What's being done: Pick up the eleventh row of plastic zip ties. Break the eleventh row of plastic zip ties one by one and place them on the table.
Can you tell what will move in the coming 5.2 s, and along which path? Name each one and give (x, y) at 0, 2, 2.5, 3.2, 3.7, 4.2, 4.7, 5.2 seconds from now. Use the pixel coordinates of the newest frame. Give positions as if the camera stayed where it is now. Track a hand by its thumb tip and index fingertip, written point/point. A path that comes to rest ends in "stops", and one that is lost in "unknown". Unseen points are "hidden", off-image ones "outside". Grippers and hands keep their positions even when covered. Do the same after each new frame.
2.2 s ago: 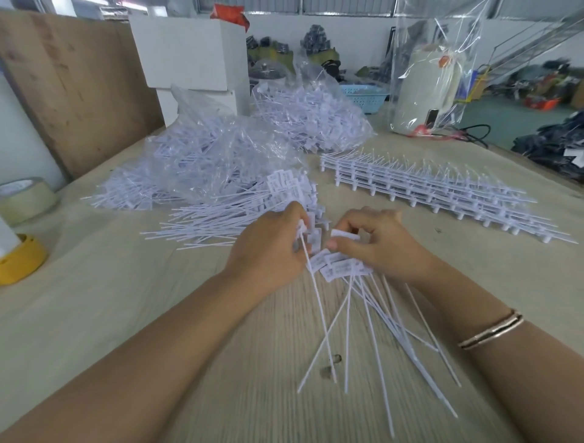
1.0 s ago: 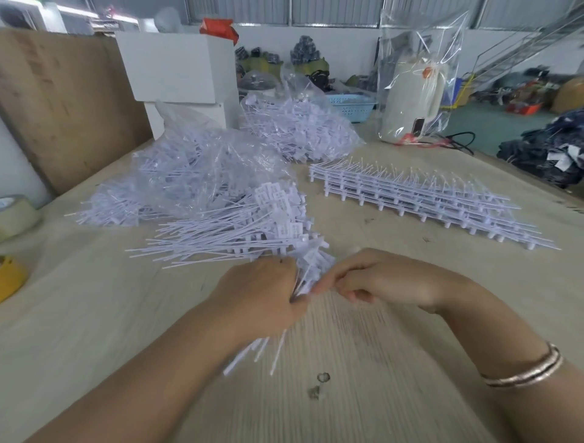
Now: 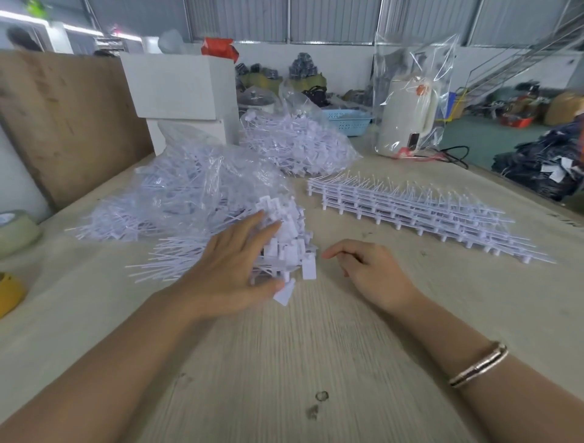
row of white plastic zip ties: hidden (384, 196) (375, 225) (322, 283) (233, 271) (255, 293) (217, 295) (199, 311)
left hand: (280, 279)/(280, 218) (370, 189)/(375, 195) (360, 211)/(366, 220) (331, 194)/(337, 210) (288, 244)/(289, 244) (275, 290)/(262, 285) (332, 294)/(314, 285) (314, 297)/(296, 289)
right hand: (341, 251)/(321, 256) (409, 202)/(389, 194) (394, 219)/(391, 226) (396, 216)/(372, 208) (428, 203)/(414, 197) (339, 249)/(353, 283) (321, 251)/(345, 280) (322, 289)/(330, 304)

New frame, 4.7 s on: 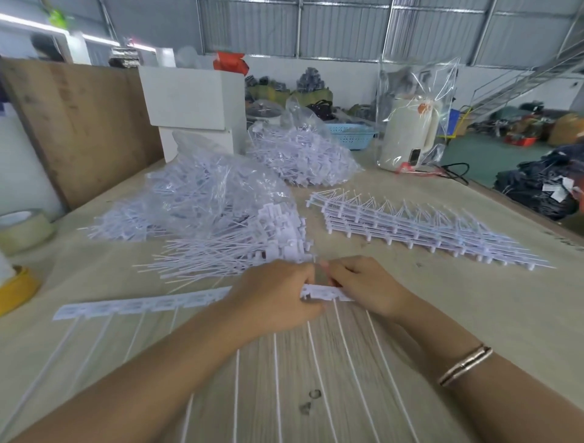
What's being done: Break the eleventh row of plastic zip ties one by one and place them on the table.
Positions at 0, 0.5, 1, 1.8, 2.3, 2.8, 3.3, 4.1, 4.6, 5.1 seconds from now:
row of white plastic zip ties: (219, 296) (202, 309) (199, 308) (204, 305) (204, 307) (206, 311) (199, 308) (205, 305) (221, 308) (203, 306)
left hand: (328, 299)/(311, 290) (311, 301)/(294, 293) (303, 287)/(292, 299) (330, 314)/(318, 274) (302, 293)/(293, 291) (323, 280)/(308, 292) (297, 296)/(304, 276) (315, 304)/(284, 305) (304, 271)/(290, 299) (284, 280)/(297, 293)
right hand: (320, 258)/(341, 287) (319, 294)/(326, 308) (311, 281)/(302, 286) (295, 292)/(307, 307) (307, 289)/(310, 298) (310, 269)/(308, 282) (330, 289)/(325, 279) (314, 282)/(325, 296) (304, 287)/(309, 296) (324, 283)/(322, 278)

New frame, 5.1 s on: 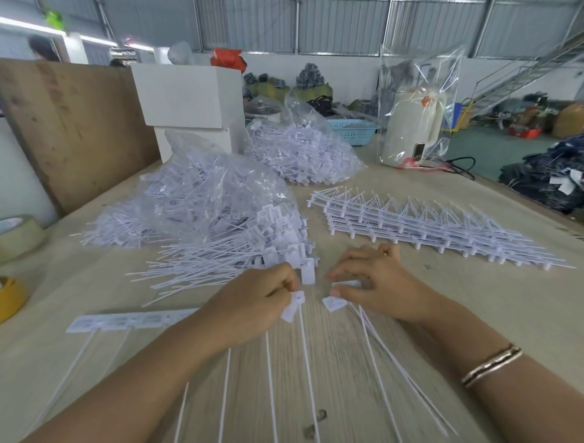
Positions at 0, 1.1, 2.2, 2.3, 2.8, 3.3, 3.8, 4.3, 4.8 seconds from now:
row of white plastic zip ties: (199, 318) (274, 321) (270, 328) (272, 327) (296, 314) (294, 315) (296, 306) (294, 307) (305, 318)
left hand: (285, 288)/(299, 303) (307, 291)/(294, 317) (301, 293)/(281, 313) (304, 293)/(280, 312) (314, 263)/(309, 283) (319, 287)/(310, 297) (310, 260)/(305, 279) (296, 284)/(308, 280) (309, 296)/(318, 275)
right hand: (327, 290)/(325, 284) (310, 306)/(320, 309) (323, 280)/(336, 293) (323, 278)/(331, 290) (313, 269)/(326, 293) (311, 281)/(314, 295) (318, 263)/(315, 276) (325, 277)/(326, 281) (302, 292)/(317, 296)

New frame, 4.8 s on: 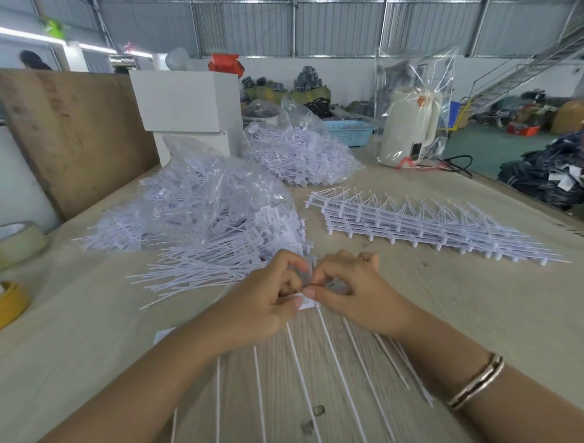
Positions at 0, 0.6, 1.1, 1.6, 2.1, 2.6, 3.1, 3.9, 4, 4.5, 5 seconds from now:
row of white plastic zip ties: (301, 316) (296, 316) (303, 309) (315, 309) (314, 301) (321, 303) (324, 306) (325, 308) (326, 307) (328, 307) (327, 302)
left hand: (304, 295)/(313, 273) (304, 281)/(288, 301) (270, 251)/(266, 270) (300, 273)/(313, 249) (292, 261)/(283, 273) (283, 240)/(279, 266) (282, 275)/(305, 243) (304, 271)/(309, 268) (303, 277)/(308, 269) (302, 275)/(299, 266) (314, 270)/(310, 267)
right hand: (298, 291)/(312, 294) (303, 291)/(313, 304) (328, 267)/(334, 274) (303, 260)/(313, 269) (310, 261)/(318, 273) (330, 241)/(324, 246) (321, 247)/(319, 244) (314, 267)/(317, 275) (307, 275)/(313, 282) (305, 264)/(307, 275) (322, 252)/(320, 262)

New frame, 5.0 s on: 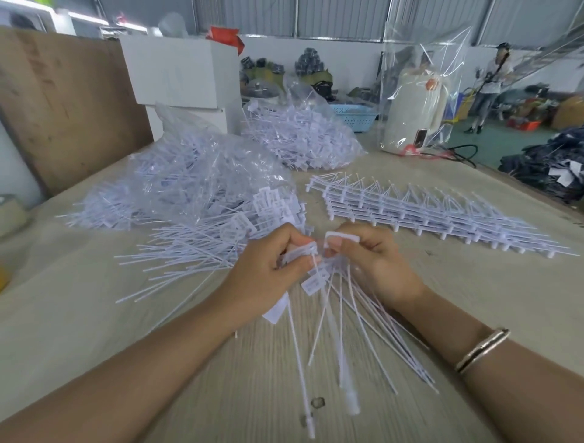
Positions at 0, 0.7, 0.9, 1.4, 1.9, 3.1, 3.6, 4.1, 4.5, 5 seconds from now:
row of white plastic zip ties: (330, 289) (332, 291) (332, 288) (334, 290) (333, 296) (340, 288) (299, 286) (301, 245) (248, 234) (261, 251)
left hand: (317, 255)/(313, 252) (300, 255)/(313, 228) (298, 247)/(306, 230) (300, 253)/(292, 254) (298, 239)/(288, 266) (308, 226)/(285, 221) (338, 290)/(291, 285) (280, 256)/(284, 250) (220, 233)/(236, 212) (235, 250)/(251, 202)
right hand: (327, 235)/(325, 247) (302, 248)/(310, 257) (316, 242)/(316, 252) (313, 253)/(315, 258) (308, 257)/(307, 260) (357, 212)/(355, 208) (318, 280)/(321, 309) (392, 204)/(367, 224) (373, 211)/(350, 234) (306, 307)/(312, 288)

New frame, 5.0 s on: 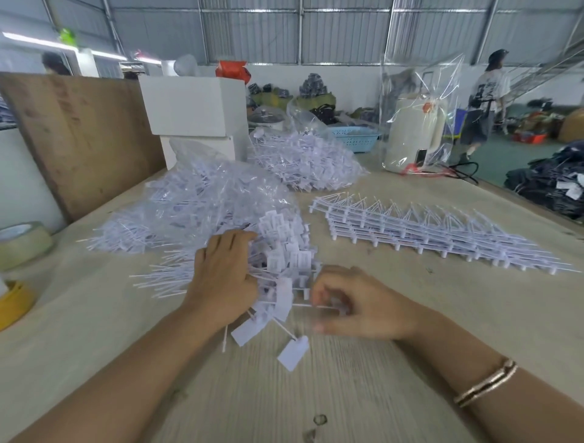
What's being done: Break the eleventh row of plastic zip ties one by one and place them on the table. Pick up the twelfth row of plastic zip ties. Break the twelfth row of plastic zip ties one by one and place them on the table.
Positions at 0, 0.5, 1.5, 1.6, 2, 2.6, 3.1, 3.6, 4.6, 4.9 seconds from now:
row of white plastic zip ties: hidden hidden hidden hidden (416, 227) (405, 235) (406, 248) (292, 269) (197, 326) (183, 328)
left hand: (240, 272)/(255, 226) (268, 278)/(284, 235) (291, 307)/(278, 210) (294, 319)/(289, 219) (398, 317)/(409, 297) (375, 226)/(384, 228) (368, 233)/(380, 231) (358, 170)/(362, 206) (346, 334)/(329, 310) (317, 310)/(331, 292)
right hand: (307, 327)/(313, 308) (309, 294)/(305, 269) (326, 254)/(327, 226) (361, 255)/(353, 250) (401, 230)/(396, 218) (399, 240)/(402, 242) (397, 226)/(394, 239) (460, 223)/(446, 223) (322, 315)/(329, 332) (313, 307)/(309, 309)

